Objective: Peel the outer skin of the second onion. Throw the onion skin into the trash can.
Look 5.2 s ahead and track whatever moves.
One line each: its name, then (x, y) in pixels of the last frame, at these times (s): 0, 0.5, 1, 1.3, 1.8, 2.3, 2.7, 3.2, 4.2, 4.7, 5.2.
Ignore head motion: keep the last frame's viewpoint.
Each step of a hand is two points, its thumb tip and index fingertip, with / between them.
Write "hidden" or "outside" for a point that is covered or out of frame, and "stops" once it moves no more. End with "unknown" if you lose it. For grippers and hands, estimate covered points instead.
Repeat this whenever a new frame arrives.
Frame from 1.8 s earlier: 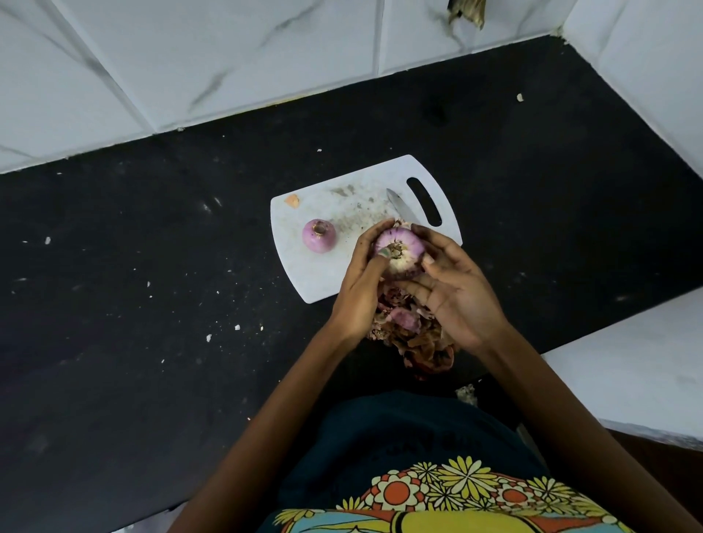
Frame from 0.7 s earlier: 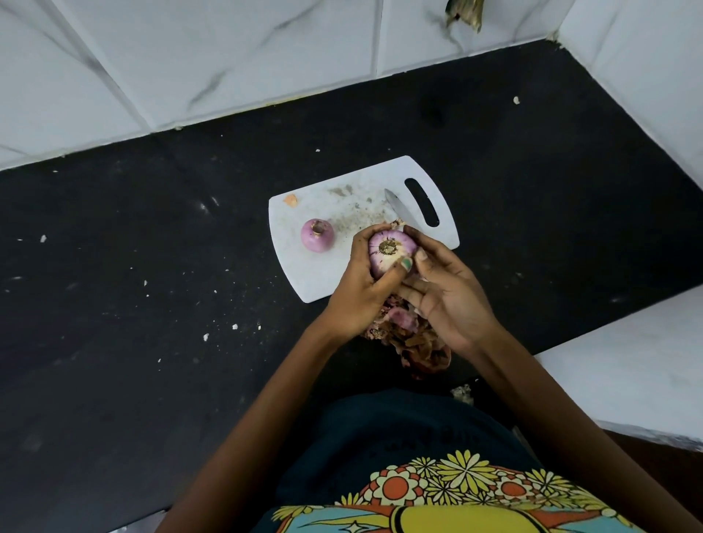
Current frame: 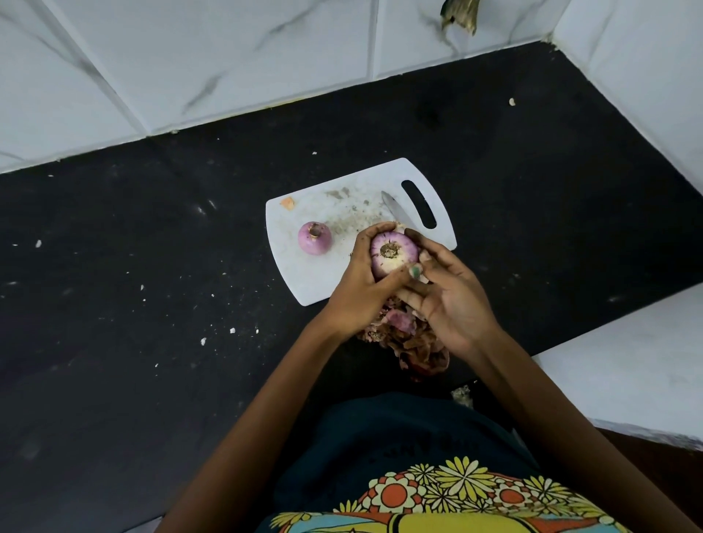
large purple onion: (393, 254) (401, 252) (394, 254) (380, 258) (398, 253) (389, 270) (397, 270) (383, 274) (354, 263) (323, 258) (320, 260)
left hand: (414, 272)/(396, 231) (378, 239)/(389, 217) (376, 234)/(389, 227) (352, 226)/(382, 212) (382, 241)/(385, 211) (358, 238)/(370, 225) (390, 255)/(406, 273) (398, 308)/(380, 242) (328, 253)/(307, 217) (294, 248)/(295, 211) (283, 220)/(273, 191)
right hand: (416, 256)/(404, 235) (420, 249)/(405, 240) (413, 252)/(398, 237) (404, 257)/(395, 233) (421, 246)/(393, 240) (409, 258)/(395, 240) (395, 286)/(416, 220) (386, 306)/(390, 243) (342, 286)/(358, 245) (313, 279)/(330, 237) (293, 190)/(281, 185)

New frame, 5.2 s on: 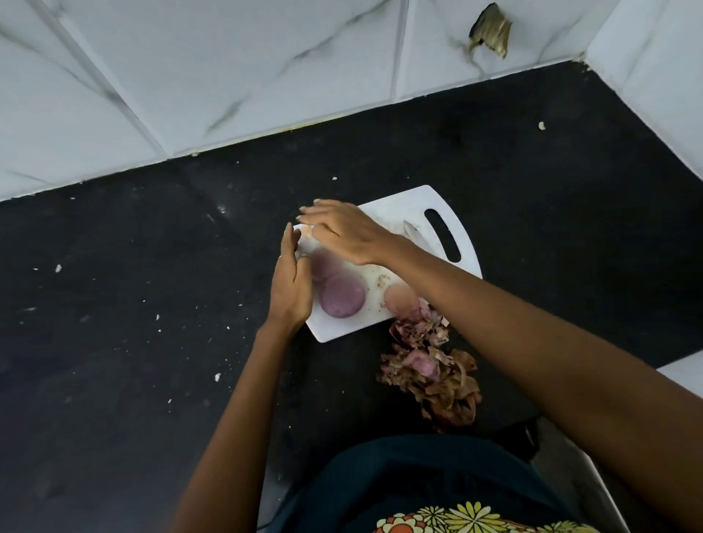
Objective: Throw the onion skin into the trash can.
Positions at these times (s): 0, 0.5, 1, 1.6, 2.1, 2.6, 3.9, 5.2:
black-handled knife: (416, 237) (416, 237) (416, 237) (448, 281) (457, 271) (414, 232) stops
pile of onion skins: (429, 368) (429, 368) (429, 368) (434, 366) (432, 370) (443, 377) (437, 369) (437, 326)
left hand: (302, 254)/(292, 222) (362, 235)/(344, 228) (398, 261)/(378, 236) (420, 310)/(410, 274) (443, 302)/(410, 262) (458, 346)/(443, 297) (416, 342)/(382, 293) (433, 334)/(433, 301)
right hand: (313, 223)/(301, 215) (362, 258)/(350, 239) (395, 239)/(378, 223) (474, 287)/(460, 274) (477, 297)/(472, 285) (433, 253)/(431, 243) (440, 297)/(431, 306) (454, 342)/(455, 312)

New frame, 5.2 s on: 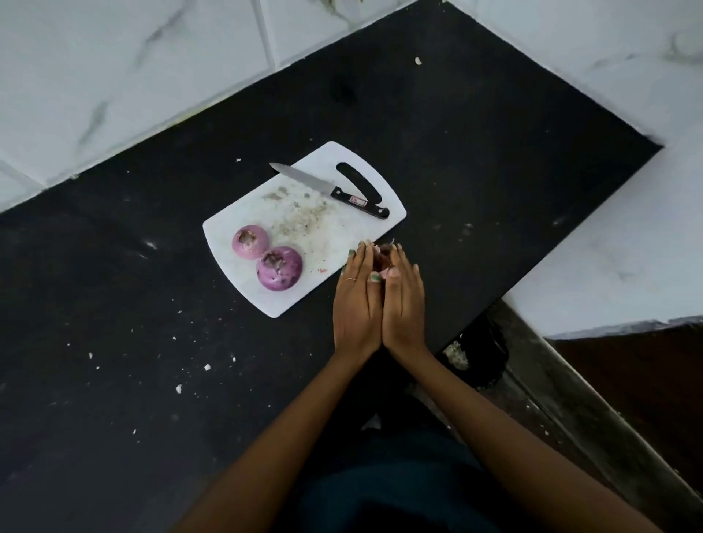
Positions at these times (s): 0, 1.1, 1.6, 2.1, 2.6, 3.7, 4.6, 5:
pile of onion skins: (382, 269) (461, 268) (621, 318) (505, 342) (461, 351) hidden hidden hidden
small onion skin scraps: hidden (363, 276) (363, 276) (363, 276) (363, 276) (363, 276) (354, 303) (359, 300)
left hand: (374, 270)/(367, 243) (465, 237)/(463, 207) (654, 299)/(647, 280) (523, 340)/(520, 339) (474, 323)/(480, 335) (577, 272)/(599, 270) (336, 313)/(320, 281) (337, 297)/(324, 265)
right hand: (393, 269)/(389, 246) (473, 243)/(463, 220) (676, 308)/(649, 292) (521, 341)/(515, 338) (493, 346)/(475, 337) (600, 280)/(605, 273) (341, 275)/(345, 236) (356, 256)/(353, 234)

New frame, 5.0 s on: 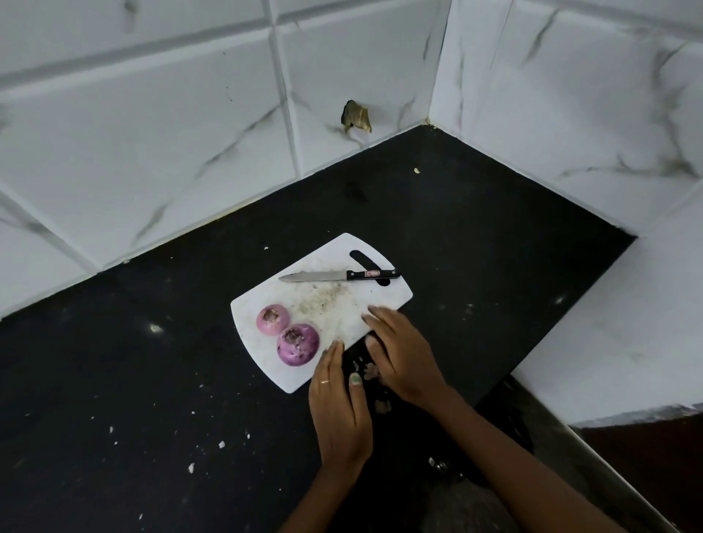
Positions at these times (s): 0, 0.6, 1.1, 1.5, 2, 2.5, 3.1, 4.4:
small onion skin scraps: (371, 376) (383, 381) (386, 386) (388, 391) hidden hidden hidden (345, 358)
left hand: (351, 372)/(339, 340) (369, 360)/(340, 328) (382, 361)/(359, 329) (383, 358)/(376, 332) (319, 360)/(348, 340) (320, 345)/(366, 340) (368, 354)/(394, 344) (341, 339)/(358, 329)
right hand: (368, 333)/(365, 313) (410, 327)/(401, 314) (387, 367)/(366, 356) (405, 370)/(405, 349) (364, 392)/(377, 358) (386, 411)/(383, 414) (368, 364)/(360, 352) (378, 441)/(380, 436)

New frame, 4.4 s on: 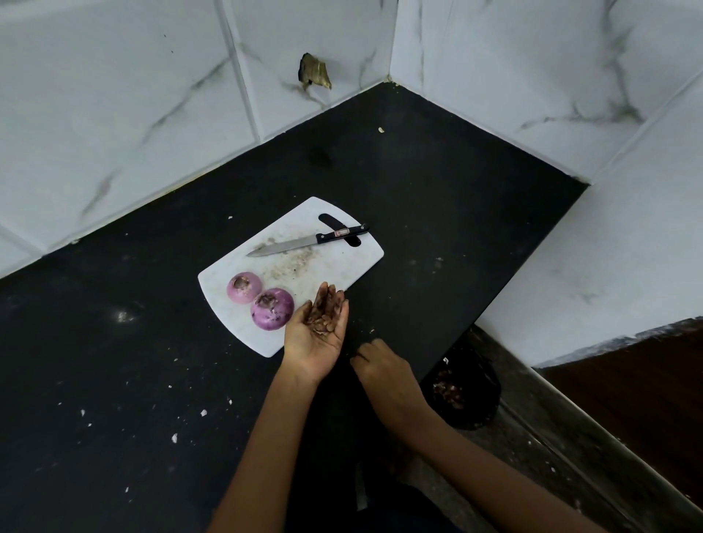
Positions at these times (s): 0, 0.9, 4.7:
small onion skin scraps: (322, 319) (355, 327) hidden
left hand: (315, 300)/(332, 287) (350, 308)/(375, 296) (279, 282)/(276, 258)
right hand: (359, 392)/(360, 387) (366, 318)/(358, 305) (325, 244)/(311, 237)

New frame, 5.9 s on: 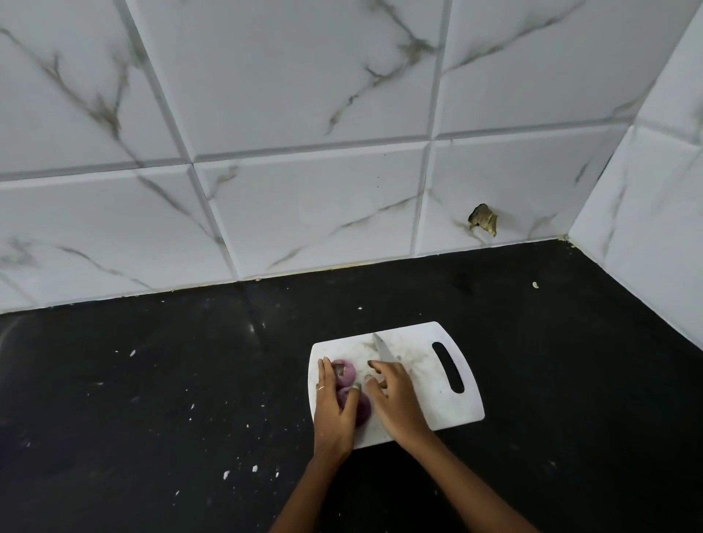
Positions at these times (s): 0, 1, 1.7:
small pink onion: (342, 373) (357, 367) (358, 366)
left hand: (356, 384)/(324, 355) (348, 359)/(341, 354) (343, 370)/(343, 351)
right hand: (368, 375)/(367, 359) (368, 361)/(353, 365) (372, 362)/(367, 354)

